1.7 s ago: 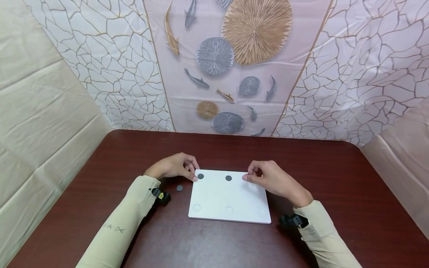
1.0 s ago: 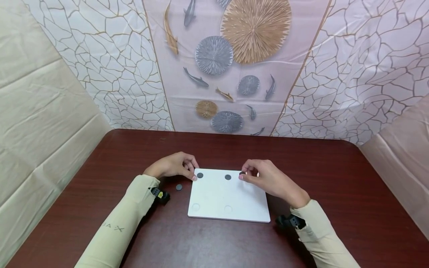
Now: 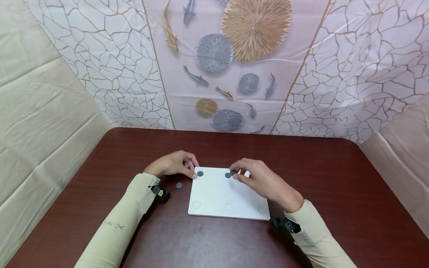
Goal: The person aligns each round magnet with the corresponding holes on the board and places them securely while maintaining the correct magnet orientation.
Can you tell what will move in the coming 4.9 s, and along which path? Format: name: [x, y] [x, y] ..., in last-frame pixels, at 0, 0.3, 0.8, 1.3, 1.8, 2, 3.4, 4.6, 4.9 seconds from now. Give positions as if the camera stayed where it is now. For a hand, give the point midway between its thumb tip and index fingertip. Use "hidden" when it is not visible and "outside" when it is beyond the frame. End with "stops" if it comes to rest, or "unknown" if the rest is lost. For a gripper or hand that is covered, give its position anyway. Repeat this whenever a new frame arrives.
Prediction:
round dark gray magnet: [233, 173] [229, 176] [223, 179] [219, 183] [214, 188] [212, 189] [202, 200] [198, 202] [199, 203]
right hand: [236, 174] [231, 176] [225, 180] [221, 183] [217, 188] [215, 189] [206, 198] [203, 200] [204, 201]

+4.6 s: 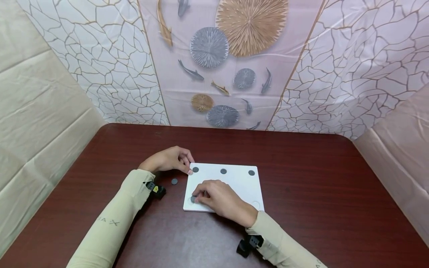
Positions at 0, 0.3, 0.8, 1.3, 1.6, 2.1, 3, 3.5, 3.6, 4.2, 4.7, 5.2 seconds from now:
right hand: [199, 197] [199, 197] [198, 198] [196, 197] [196, 198] [197, 199] [203, 197] [218, 184] [221, 182] [237, 166] [252, 161] [253, 165]

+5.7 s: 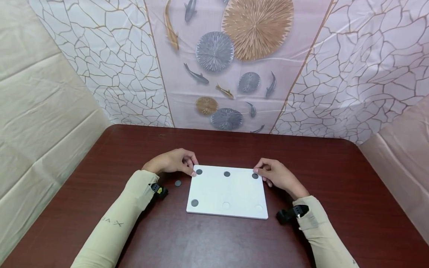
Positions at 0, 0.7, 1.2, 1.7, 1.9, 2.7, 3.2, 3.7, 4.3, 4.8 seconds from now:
left hand: [200, 171] [196, 156] [188, 156] [180, 162] [180, 166] stops

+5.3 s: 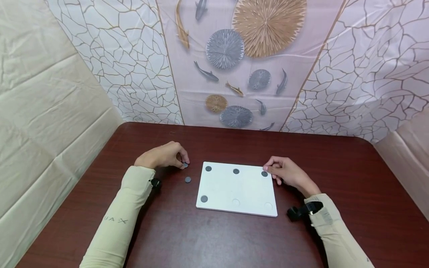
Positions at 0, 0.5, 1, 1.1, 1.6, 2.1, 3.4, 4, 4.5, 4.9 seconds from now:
round dark gray magnet: [185, 165] [185, 165] [185, 165] [185, 165] [186, 164] [188, 161] [193, 160] [193, 158] [197, 161] [201, 163]
left hand: [190, 166] [190, 166] [189, 166] [189, 165] [189, 164] [191, 161] [198, 161] [197, 160] [200, 162] [206, 163]

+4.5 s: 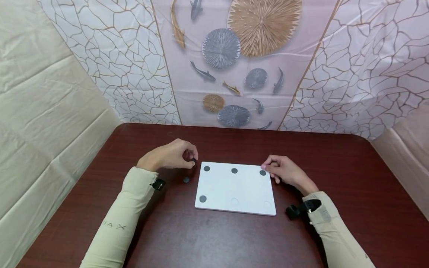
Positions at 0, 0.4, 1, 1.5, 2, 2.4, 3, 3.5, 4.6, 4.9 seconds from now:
round dark gray magnet: [194, 161] [199, 163] [204, 165] [207, 167] [210, 169] [213, 172] [220, 178] [224, 184] [234, 200] [235, 201]
left hand: [198, 162] [203, 163] [208, 167] [211, 169] [215, 172] [217, 174] [224, 180] [228, 186] [234, 199] [236, 203]

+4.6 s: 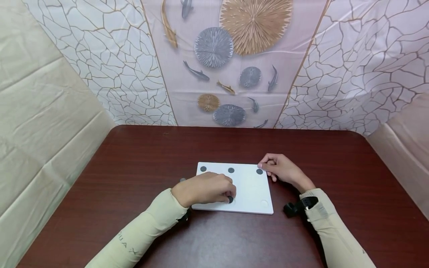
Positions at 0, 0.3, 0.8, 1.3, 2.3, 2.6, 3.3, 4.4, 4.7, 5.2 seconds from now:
left hand: [231, 199] [233, 202] [234, 204] [233, 203] [213, 180] [206, 174] [193, 172] [186, 180] stops

